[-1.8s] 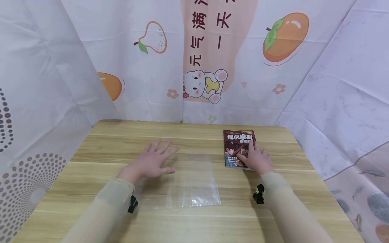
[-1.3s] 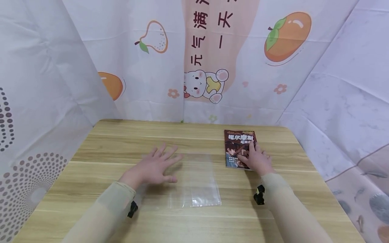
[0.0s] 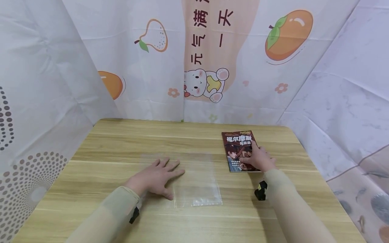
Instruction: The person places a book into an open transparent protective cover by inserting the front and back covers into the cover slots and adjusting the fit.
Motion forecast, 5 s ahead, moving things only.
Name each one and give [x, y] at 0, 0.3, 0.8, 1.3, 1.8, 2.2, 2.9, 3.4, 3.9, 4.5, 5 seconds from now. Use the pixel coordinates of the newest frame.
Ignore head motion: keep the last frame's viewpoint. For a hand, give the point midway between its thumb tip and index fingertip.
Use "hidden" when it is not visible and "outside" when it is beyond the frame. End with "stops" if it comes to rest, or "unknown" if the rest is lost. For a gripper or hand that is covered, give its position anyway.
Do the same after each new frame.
paperback book with dark red illustrated cover: [241, 151] [241, 151] [242, 152] [241, 152] [241, 152] [242, 151] [242, 152] [242, 152] [242, 152] [242, 148] [239, 143]
transparent plastic book cover: [181, 180] [181, 180] [181, 180] [181, 180] [181, 180] [181, 180] [181, 180] [181, 180] [181, 180] [185, 177] [188, 175]
right hand: [250, 150] [250, 150] [253, 155] [252, 162] [256, 159] [258, 155] [258, 157] [257, 156] [257, 156] [256, 150] [253, 143]

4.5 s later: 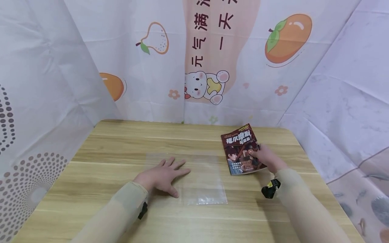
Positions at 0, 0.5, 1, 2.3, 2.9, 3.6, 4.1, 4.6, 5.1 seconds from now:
paperback book with dark red illustrated cover: [242, 150] [239, 145] [231, 143] [213, 158] [207, 163] [206, 167] [206, 169] stops
right hand: [255, 152] [253, 145] [246, 143] [228, 156] [221, 162] [219, 165] [221, 171] [223, 174] [224, 176]

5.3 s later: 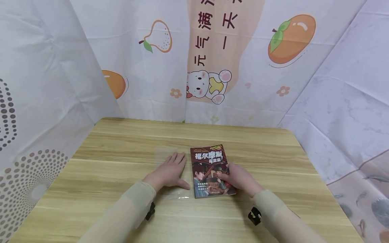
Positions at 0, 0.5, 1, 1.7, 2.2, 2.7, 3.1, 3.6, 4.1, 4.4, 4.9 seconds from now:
paperback book with dark red illustrated cover: [211, 171] [212, 171] [216, 171] stops
left hand: [192, 173] [192, 174] [185, 174] [178, 173] unknown
right hand: [226, 176] [227, 177] [231, 177] [235, 178] [236, 180] [237, 180] [237, 177] [240, 172] [236, 171] [232, 172] [230, 170]

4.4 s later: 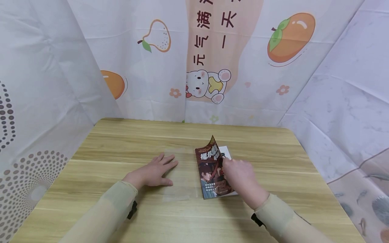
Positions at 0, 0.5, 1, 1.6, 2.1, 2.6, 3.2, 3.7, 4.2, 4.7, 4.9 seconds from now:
right hand: [232, 172] [230, 170] [226, 171] [209, 164] [204, 166] [200, 172] [198, 175] stops

